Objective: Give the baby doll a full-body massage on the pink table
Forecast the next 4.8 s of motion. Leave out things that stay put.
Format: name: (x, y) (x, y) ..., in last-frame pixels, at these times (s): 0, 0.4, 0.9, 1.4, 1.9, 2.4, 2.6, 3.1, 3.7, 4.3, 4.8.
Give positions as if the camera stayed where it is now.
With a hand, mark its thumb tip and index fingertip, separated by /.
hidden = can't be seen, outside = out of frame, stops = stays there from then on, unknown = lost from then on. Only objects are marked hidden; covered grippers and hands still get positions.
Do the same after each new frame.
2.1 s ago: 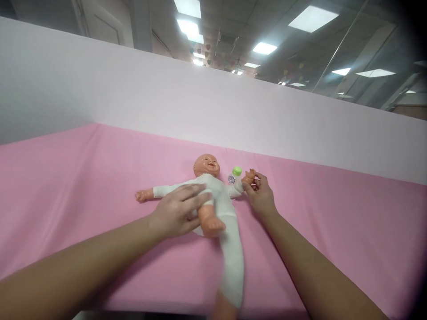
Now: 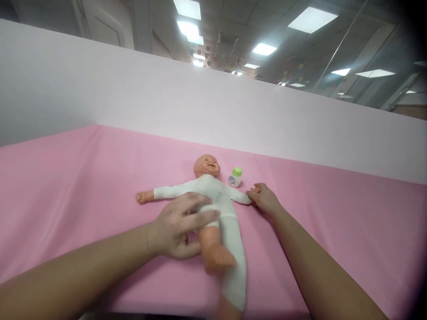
left hand: (207, 240)/(221, 218) (206, 212)/(211, 190) (206, 239)/(218, 212) (204, 218)/(210, 196) (203, 214)/(208, 192) (199, 258)/(222, 237) (202, 218)/(210, 196) (201, 219)/(209, 199) (202, 235)/(220, 219) (200, 217)/(210, 199) (198, 276)/(206, 270)
right hand: (248, 191)/(254, 185) (235, 189)/(233, 176) (246, 183)/(252, 173) (244, 184)/(251, 175) (230, 192)/(233, 179) (249, 186)/(250, 185) (247, 183)/(254, 176) (233, 191)/(233, 179) (250, 181)/(258, 177) (233, 192)/(231, 179) (247, 189)/(256, 178)

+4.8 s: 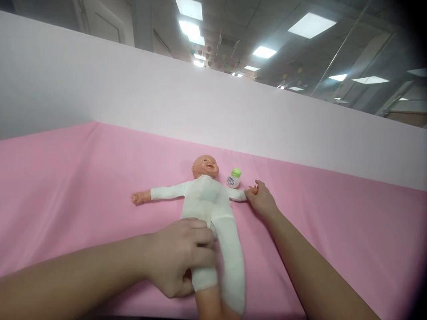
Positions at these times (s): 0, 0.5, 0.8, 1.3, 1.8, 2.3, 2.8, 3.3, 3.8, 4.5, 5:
baby doll with white cloth body: (207, 205) (206, 207) (199, 206) (201, 207) (204, 205) (203, 206) (200, 207) stops
left hand: (196, 279)/(205, 272) (205, 217)/(196, 211) (194, 197)/(182, 190) (190, 199)/(174, 177) (191, 200)/(196, 182) (193, 201)/(191, 176) (179, 183)/(168, 167) (198, 207)/(204, 188) (170, 171)/(164, 164) (198, 208)/(203, 188) (175, 174)/(166, 165)
right hand: (246, 190)/(255, 180) (222, 213)/(212, 197) (214, 236)/(202, 202) (200, 280)/(184, 275) (220, 216)/(223, 198) (213, 218)/(212, 197) (201, 311)/(190, 280) (219, 213)/(214, 195) (205, 291)/(197, 264) (217, 215)/(211, 201) (206, 288)/(202, 275)

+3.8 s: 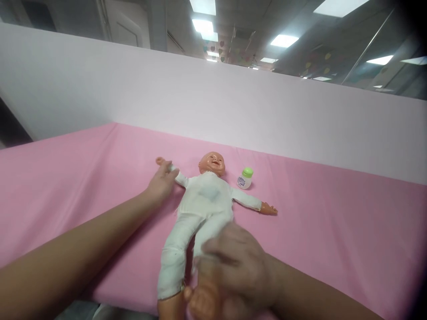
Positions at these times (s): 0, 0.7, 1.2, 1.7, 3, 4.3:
left hand: (177, 168)/(173, 161) (204, 207)/(209, 187) (182, 172)/(174, 162) (196, 191)/(196, 169) (191, 184)/(190, 162) (196, 187)/(200, 169)
right hand: (204, 298)/(197, 267) (223, 217)/(216, 201) (207, 294)/(202, 280) (219, 262)/(216, 244) (219, 255)/(220, 242) (219, 254)/(215, 238)

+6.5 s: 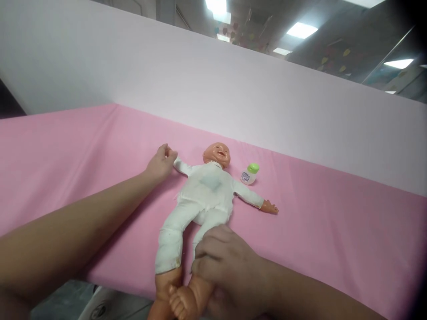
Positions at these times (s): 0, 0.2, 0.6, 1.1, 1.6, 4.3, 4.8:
baby doll with white cloth body: (206, 196) (207, 197) (210, 196) (210, 195) (206, 197) (215, 205) (224, 206)
left hand: (176, 150)/(168, 143) (179, 153)/(174, 143) (206, 188)/(212, 165) (202, 177)/(204, 161) (171, 160)/(165, 155) unknown
right hand: (204, 297)/(196, 281) (202, 298)/(197, 278) (216, 265)/(209, 246) (227, 219)/(226, 203) (208, 298)/(201, 282) (236, 201)/(237, 196) (238, 203)/(241, 199)

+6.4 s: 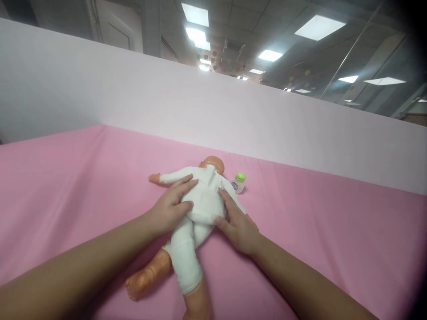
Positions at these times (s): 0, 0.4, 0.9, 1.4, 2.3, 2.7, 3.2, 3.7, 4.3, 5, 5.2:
baby doll with white cloth body: (206, 203) (208, 206) (210, 206) (209, 208) (210, 208) (210, 206) (210, 204) (210, 204) (209, 209) (210, 216) (210, 217)
left hand: (191, 201)/(197, 181) (208, 203)/(206, 190) (209, 205)/(212, 209) (213, 219)/(212, 204) (190, 236)/(204, 193) (190, 237)/(202, 192) (206, 227)/(207, 221) (205, 219)/(208, 216) (206, 218)/(213, 204) (206, 217)/(213, 202) (207, 219)/(212, 208)
right hand: (215, 218)/(221, 189) (214, 206)/(219, 190) (210, 209)/(211, 195) (206, 233)/(214, 194) (215, 247)/(220, 190) (218, 242)/(224, 188) (209, 241)/(210, 223) (213, 231)/(210, 214) (211, 232)/(210, 206) (213, 227)/(211, 208) (211, 228)/(209, 211)

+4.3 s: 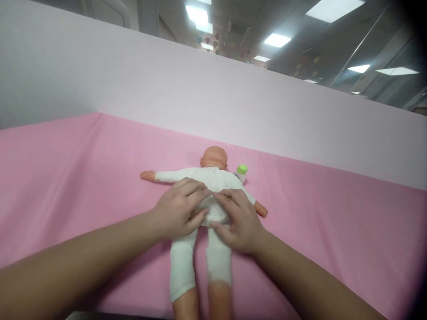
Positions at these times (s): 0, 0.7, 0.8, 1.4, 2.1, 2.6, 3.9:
baby doll with white cloth body: (209, 201) (210, 209) (210, 209) (210, 208) (208, 211) stops
left hand: (206, 210)/(214, 197) (206, 210)/(213, 194) (207, 211)/(212, 200) (206, 214)/(212, 191) (213, 206)/(214, 188) (213, 211)/(213, 182) (197, 189)/(181, 203)
right hand: (211, 224)/(211, 198) (213, 219)/(211, 200) (211, 220)/(209, 203) (209, 218)/(210, 196) (217, 203)/(218, 189) (212, 208)/(214, 185) (219, 204)/(222, 184)

